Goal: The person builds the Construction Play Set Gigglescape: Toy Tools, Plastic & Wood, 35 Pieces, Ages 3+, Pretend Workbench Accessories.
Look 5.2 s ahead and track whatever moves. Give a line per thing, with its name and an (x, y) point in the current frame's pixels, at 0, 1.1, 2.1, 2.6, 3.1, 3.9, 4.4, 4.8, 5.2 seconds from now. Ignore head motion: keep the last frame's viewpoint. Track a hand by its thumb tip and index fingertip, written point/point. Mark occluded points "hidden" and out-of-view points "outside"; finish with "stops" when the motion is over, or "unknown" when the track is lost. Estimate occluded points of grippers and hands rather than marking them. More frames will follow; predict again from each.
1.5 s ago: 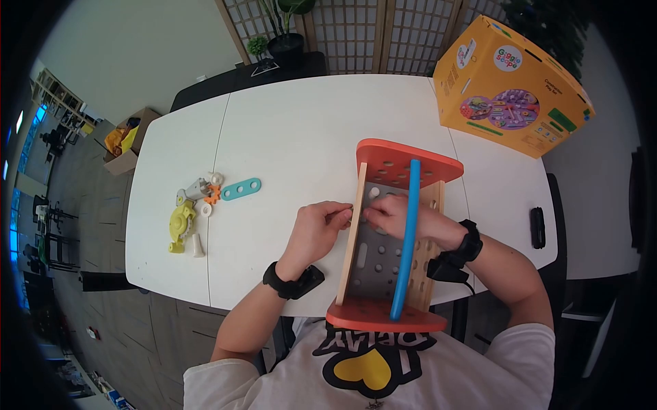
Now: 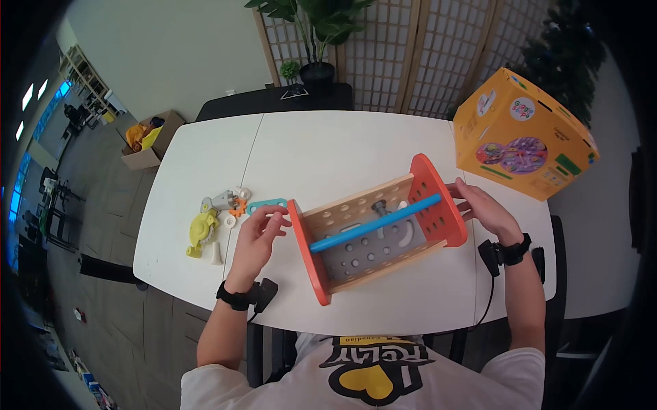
wooden toy workbench with red ends: (375, 231) (375, 164) (372, 171) stops
orange gear: (238, 207) (238, 207) (238, 207) (232, 210) (245, 229) (323, 242) (357, 233) (360, 218) (356, 217)
white toy bolt: (217, 253) (217, 253) (222, 256) (225, 258) (224, 254) (314, 247) (357, 220) (359, 207) (355, 208)
left hand: (284, 216)/(289, 208) (310, 193)/(304, 175) (234, 256)/(226, 246) (238, 265)/(231, 255) (236, 263)/(233, 254) (323, 256)/(313, 229) (354, 241)/(349, 228) (352, 226)/(349, 200) (354, 230)/(355, 177)
right hand: (457, 175)/(440, 192) (430, 191)/(446, 142) (293, 268)/(284, 250) (244, 225)/(237, 210) (255, 234)/(251, 226) (331, 235)/(326, 224) (356, 248)/(359, 216) (361, 230)/(363, 209) (360, 229)/(360, 209)

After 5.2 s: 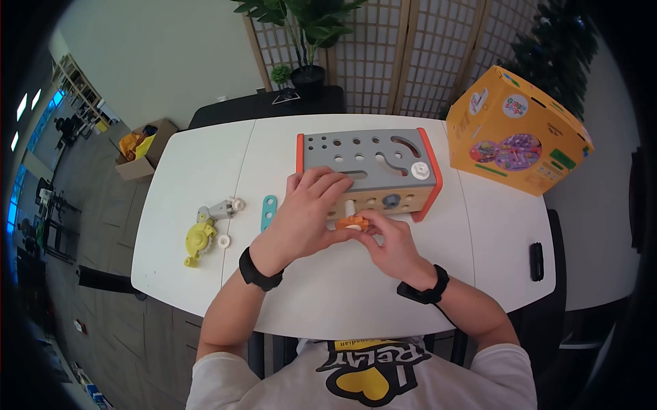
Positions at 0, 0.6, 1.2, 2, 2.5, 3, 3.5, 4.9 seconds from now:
wooden toy workbench with red ends: (368, 172) (368, 173) (368, 173) (350, 179) (350, 179) (350, 179) (350, 179) (357, 177)
yellow and gray toy saw: (203, 232) (203, 232) (203, 232) (203, 232) (201, 224) (187, 203) (241, 126) (298, 137)
orange gear: (352, 222) (353, 211) (359, 208) (332, 212) stops
white toy bolt: (351, 213) (350, 216) (343, 217) (331, 219) stops
left hand: (351, 235)/(350, 182) (351, 231)/(356, 178) (351, 214)/(356, 178) (233, 203)/(217, 185) (197, 247)/(185, 230) (172, 207)/(163, 206) (234, 141)/(214, 131) (303, 161)/(308, 105)
right hand: (356, 233)/(356, 213) (359, 220)/(361, 203) (368, 218)/(365, 202) (413, 192)/(411, 162) (412, 197)/(404, 171) stops

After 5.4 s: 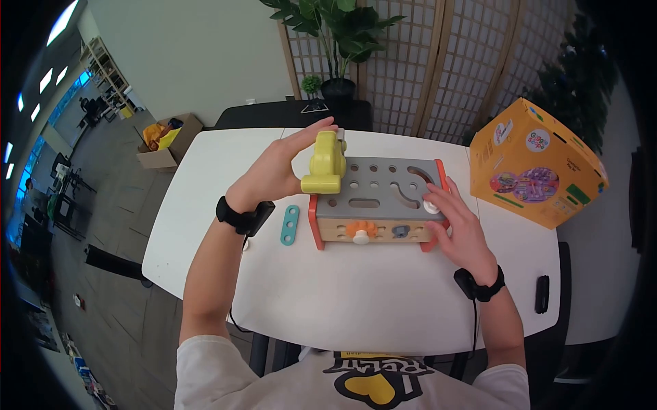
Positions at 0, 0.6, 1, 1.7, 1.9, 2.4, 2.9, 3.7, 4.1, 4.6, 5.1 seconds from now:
wooden toy workbench with red ends: (378, 201) (391, 205) (387, 207) (388, 206) (390, 205) (400, 204) (393, 202) (389, 210) stops
yellow and gray toy saw: (326, 162) (371, 177) (371, 177) (371, 177) (371, 177) (379, 175) (337, 112) (338, 146) stops
orange gear: (361, 230) (361, 230) (361, 230) (361, 230) (361, 230) (394, 233) (379, 186) (371, 178) stops
white toy bolt: (361, 237) (361, 237) (361, 237) (361, 237) (361, 237) (395, 239) (383, 183) (371, 171) stops
white toy bolt: hidden hidden (301, 186) (322, 199) (327, 197) hidden hidden hidden (319, 216) stops
white toy nut: (244, 244) (244, 244) (244, 244) (244, 244) (244, 244) (244, 244) (244, 244) (244, 244) (266, 252) (316, 267) (365, 252)
left hand: (326, 187)/(335, 126) (272, 190)/(273, 183) (300, 193)/(299, 182) (319, 208)/(316, 196) (327, 202)/(324, 195) (345, 257)/(346, 196) (330, 233)/(317, 168) (316, 206)/(316, 190) (255, 234)/(248, 222) (317, 279)/(315, 262) (351, 282)/(355, 270)
right hand: (434, 223)/(427, 200) (458, 208)/(444, 187) (453, 206)/(445, 184) (451, 206)/(445, 183) (451, 206)/(444, 182) (444, 233)/(443, 214) (454, 222)/(451, 194) (449, 223)/(446, 202) (464, 228)/(460, 215) (375, 279)/(366, 262) (367, 266)/(364, 248)

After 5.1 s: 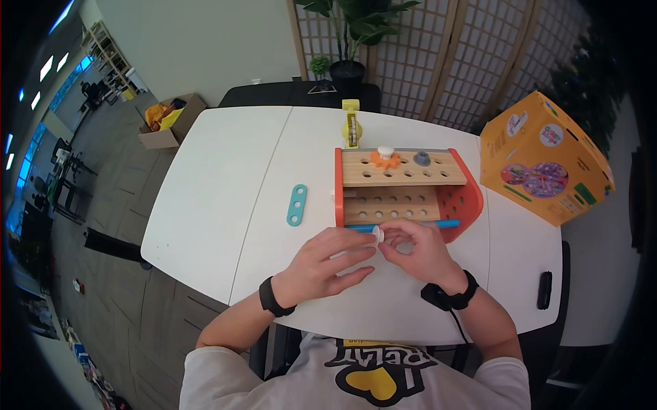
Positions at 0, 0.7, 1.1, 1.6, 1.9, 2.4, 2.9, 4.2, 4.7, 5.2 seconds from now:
white toy nut: (379, 235) (361, 200) (358, 196) stops
left hand: (365, 266)/(371, 253) (326, 194)/(329, 189) (328, 197)/(331, 192) stops
right hand: (381, 249)/(378, 230) (363, 200)/(363, 193) (361, 200)/(359, 194) stops

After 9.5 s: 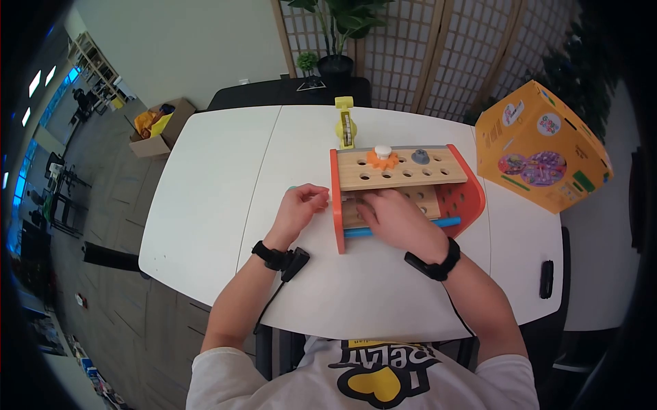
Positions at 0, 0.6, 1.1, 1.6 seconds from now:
wooden toy workbench with red ends: (401, 192) (401, 193) (398, 164) (396, 165)
yellow and gray toy saw: (346, 124) (346, 124) (341, 88) (350, 116)
orange gear: (382, 159) (382, 159) (382, 178) (380, 191)
white toy bolt: (383, 151) (383, 151) (384, 185) (382, 199)
teal three-hole strip: hidden hidden (291, 226) (294, 202)
left hand: (325, 195)/(327, 193) (330, 160)/(338, 172) (335, 189)/(333, 139) (301, 207)/(292, 183)
right hand: (362, 209)/(361, 202) (470, 158)/(454, 171) (459, 191)/(459, 158) (452, 200)/(462, 160)

